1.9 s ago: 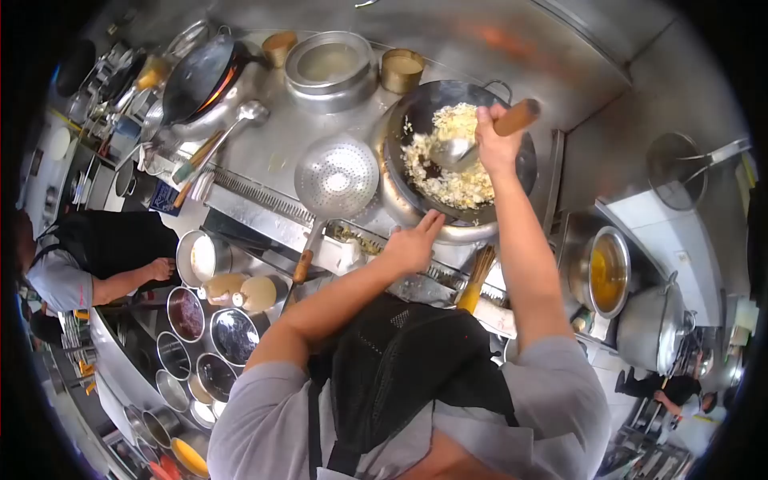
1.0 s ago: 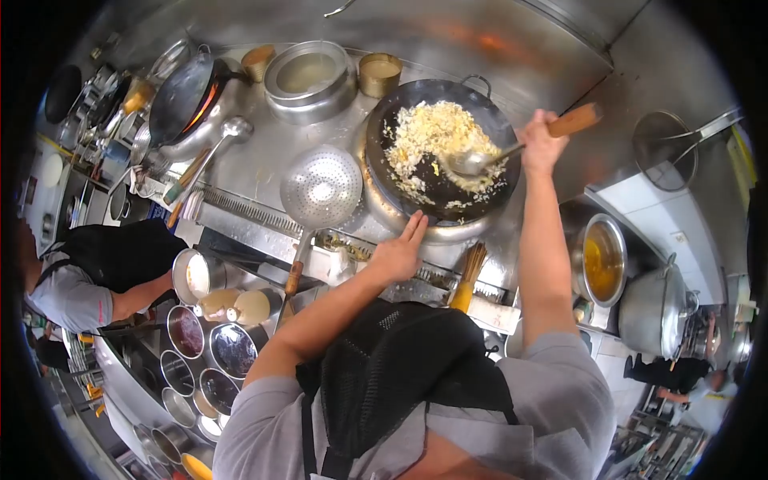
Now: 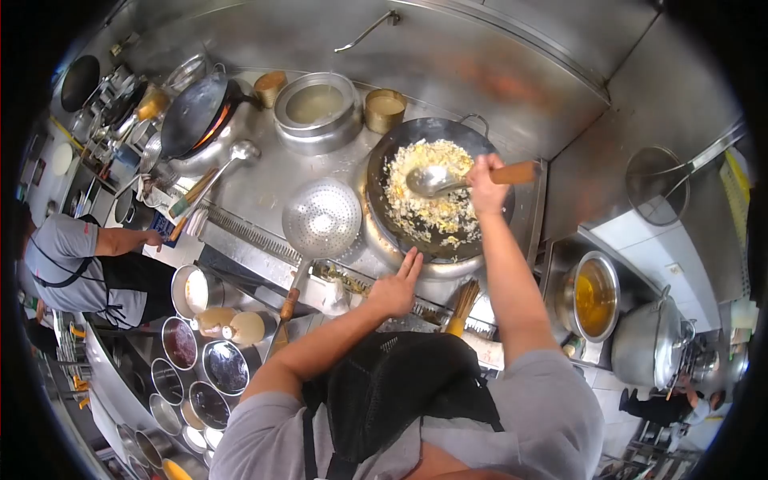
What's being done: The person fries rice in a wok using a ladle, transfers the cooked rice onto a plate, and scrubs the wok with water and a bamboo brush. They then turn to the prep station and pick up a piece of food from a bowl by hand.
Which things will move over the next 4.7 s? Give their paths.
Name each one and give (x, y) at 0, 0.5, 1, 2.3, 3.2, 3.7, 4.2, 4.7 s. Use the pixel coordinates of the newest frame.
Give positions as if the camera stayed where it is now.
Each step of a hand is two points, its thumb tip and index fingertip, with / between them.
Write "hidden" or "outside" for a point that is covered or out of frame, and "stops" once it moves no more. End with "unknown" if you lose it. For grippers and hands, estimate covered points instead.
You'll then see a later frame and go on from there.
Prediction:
black wok: (439, 188) (437, 188) (436, 188) (421, 200) (424, 203) (435, 192) stops
steel ladle with wooden handle: (466, 179) (479, 164) (457, 154) (454, 205) (462, 197) (503, 178) (468, 178) (494, 164)
left hand: (411, 297)/(415, 256) (427, 263)/(418, 263) (428, 262)/(419, 264) (418, 276)/(408, 274) (422, 271)/(410, 273) (424, 262)/(413, 262) stops
right hand: (473, 158)/(476, 174) (506, 101)/(508, 117) (483, 123)/(487, 135) (491, 138)/(492, 153) (511, 119)/(508, 137) (565, 108)/(560, 133) (484, 151)/(486, 161) (518, 130)/(519, 147)

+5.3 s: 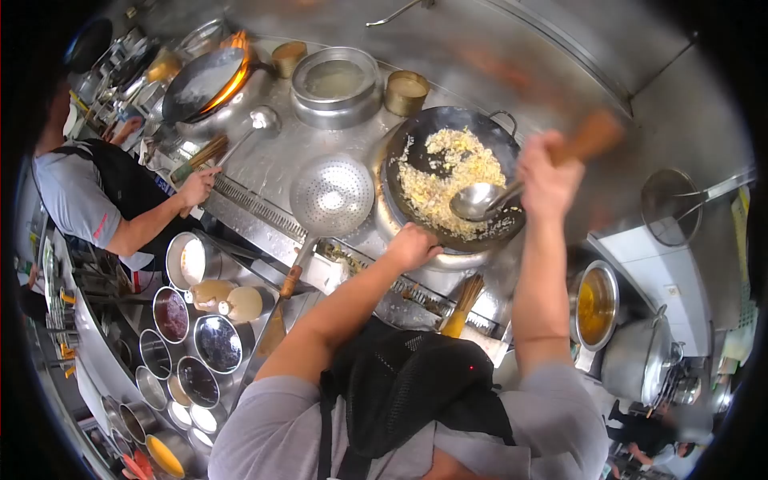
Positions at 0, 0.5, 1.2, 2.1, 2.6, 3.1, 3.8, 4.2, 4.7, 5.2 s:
black wok: (456, 179) (434, 217) (444, 192) (458, 178) stops
steel ladle with wooden handle: (518, 187) (571, 242) (498, 181) (519, 182) (500, 163) (503, 172) (497, 195) (503, 177) (559, 183) (516, 170)
fried rice: (449, 182) (431, 227) (450, 181) (457, 182) stops
left hand: (440, 250)/(430, 248) (434, 293)/(419, 289) (412, 284)/(400, 282) (441, 253)/(431, 252) (443, 254)/(431, 253) (445, 251)/(437, 249) (422, 275)/(435, 245) (423, 276)/(439, 241) stops
right hand: (530, 131)/(534, 153) (709, 254)/(691, 265) (544, 132)/(547, 147) (556, 126)/(559, 140) (499, 117)/(506, 132) (531, 153)/(531, 171) (518, 152)/(519, 164) (523, 145)/(523, 154) (613, 151)/(606, 162) (542, 118)/(545, 127)

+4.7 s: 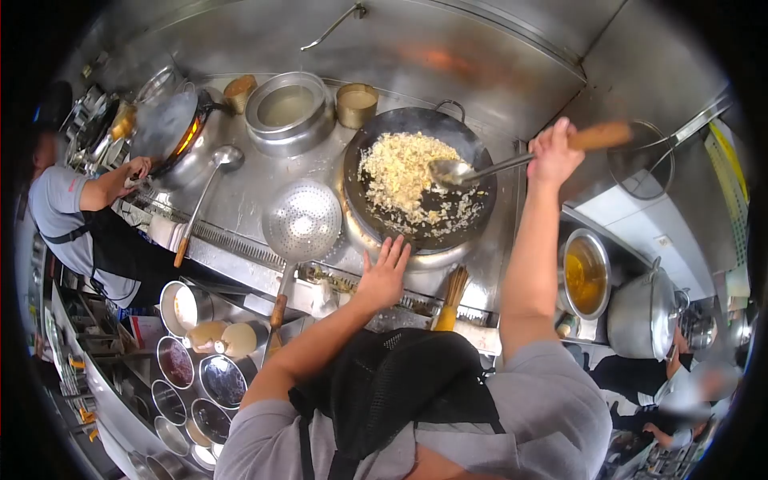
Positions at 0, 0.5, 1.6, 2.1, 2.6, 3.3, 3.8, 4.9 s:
black wok: (420, 180) (420, 180) (420, 180) (399, 229) (399, 211) (398, 213) (418, 179) (413, 196)
steel ladle with wooden handle: (510, 163) (465, 160) (448, 140) (527, 177) (473, 205) (443, 149) (436, 158) (472, 177)
fried rice: (408, 172) (408, 172) (408, 172) (382, 260) (374, 226) (396, 189) (406, 183) (410, 204)
left hand: (400, 281)/(405, 246) (400, 281)/(404, 242) (401, 270)/(402, 243) (420, 303)/(401, 302) (412, 278)/(398, 281) (393, 312)/(381, 312) (410, 250)/(397, 250) (412, 265)/(400, 263)
right hand: (560, 118)/(555, 131) (481, 103)/(486, 111) (451, 81)/(460, 93) (626, 92)/(624, 128) (547, 127)/(547, 144) (438, 72)/(459, 91) (436, 112)/(444, 125) (489, 113)/(495, 117)

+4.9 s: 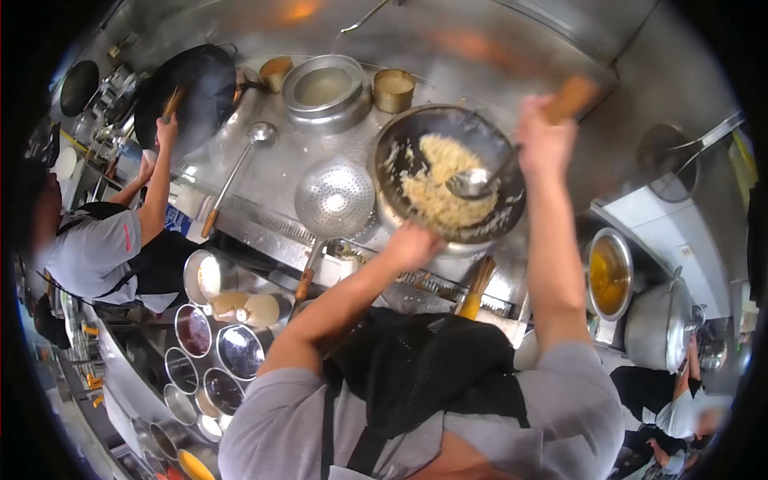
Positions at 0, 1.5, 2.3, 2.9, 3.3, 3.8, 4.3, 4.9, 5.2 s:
black wok: (449, 178) (423, 205) (460, 166) (460, 170) (448, 187) (439, 175) stops
steel ladle with wooden handle: (509, 160) (506, 140) (490, 152) (481, 159) (499, 180) (477, 170) (529, 163) hidden hidden
fried rice: (446, 184) (436, 164) (458, 178) (458, 178) (442, 206) (432, 185) (443, 182) stops
left hand: (443, 245)/(431, 243) (426, 291)/(414, 290) (427, 260)/(434, 223) (435, 239)/(429, 232) (442, 257)/(429, 255) (435, 253)/(427, 250) (411, 257)/(412, 238) outside outside
right hand: (527, 99)/(532, 104) (543, 72)/(548, 87) (482, 101)/(488, 118) (490, 118)/(493, 133) (549, 110)/(552, 122) (506, 116)/(512, 124) (559, 95)/(563, 107) (406, 171)/(403, 168) (412, 191)/(410, 183)

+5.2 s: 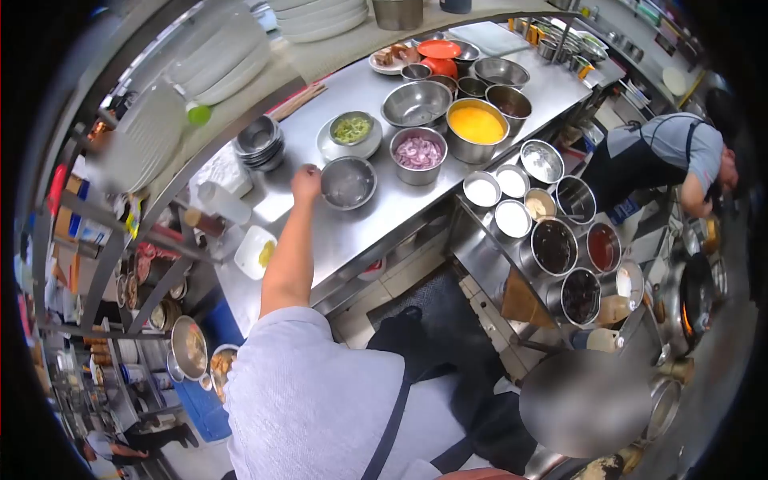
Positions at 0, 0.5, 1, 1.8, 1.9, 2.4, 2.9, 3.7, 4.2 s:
black wok: (600, 466) (600, 466) (600, 466) (600, 466) (600, 466) (600, 466) (600, 466) (573, 477) (569, 478)
fried rice: (600, 468) (600, 468) (600, 468) (600, 468) (600, 468) (600, 468) (600, 468) outside outside
small steel bowl: (352, 132) (349, 127) (691, 312) (598, 455) (587, 408) (330, 240) hidden hidden hidden
chopped green vegetables: (350, 128) (348, 123) (694, 313) outside outside outside outside hidden hidden
left hand: (318, 175)/(313, 172) (353, 135)/(347, 121) (654, 313)/(667, 304) (596, 432)/(613, 422) (576, 388)/(589, 374) (357, 266)/(351, 259) (573, 475)/(580, 474) (554, 469)/(557, 461) (558, 474)/(560, 467)
right hand: (600, 479)/(603, 478) outside outside unknown

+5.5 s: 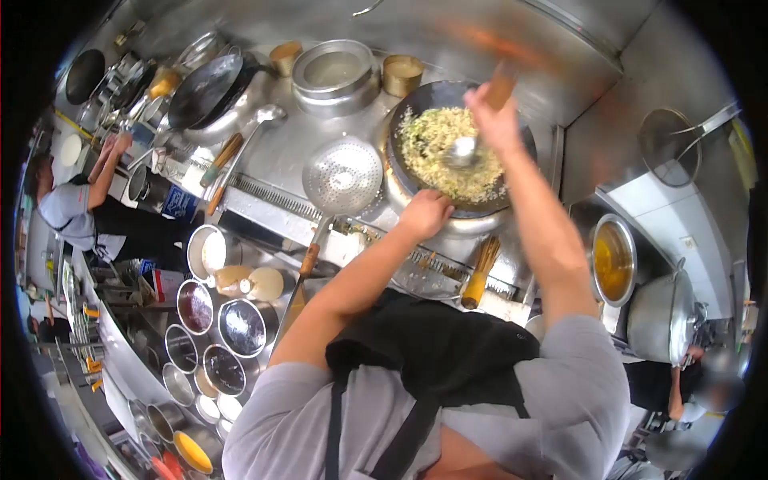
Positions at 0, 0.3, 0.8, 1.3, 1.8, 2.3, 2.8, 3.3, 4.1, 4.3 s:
black wok: (458, 149) (444, 203) (453, 161) (461, 148) stops
steel ladle with wooden handle: (476, 134) (588, 154) (498, 134) (496, 230) (544, 190) (534, 187) (404, 72) (338, 83) (517, 156) (474, 157)
fried rice: (450, 154) (425, 201) (438, 156) (452, 152) stops
perforated steel skimmer: (342, 185) (342, 185) (342, 185) (341, 183) (345, 85) (346, 158) (343, 180) stops
white cloth: (348, 250) (348, 250) (348, 250) (348, 250) (348, 250) (348, 250) (361, 250) (316, 238) (411, 201) (415, 199)
left hand: (450, 210)/(450, 204) (462, 260)/(450, 256) (437, 251)/(435, 243) (324, 252)/(317, 242) (348, 217)/(327, 187) (350, 257)/(338, 228) (358, 258)/(347, 233) (311, 238)/(306, 221) (403, 181)/(412, 194) (416, 174)/(421, 186)
right hand: (473, 90)/(484, 105) (687, 95)/(688, 125) (509, 88)/(517, 100) (526, 297)/(513, 279) (546, 240)/(552, 209) (545, 247)/(547, 215) (401, 87)/(404, 84) (338, 90)/(341, 83) (514, 202)/(525, 171) (488, 197)/(491, 165)

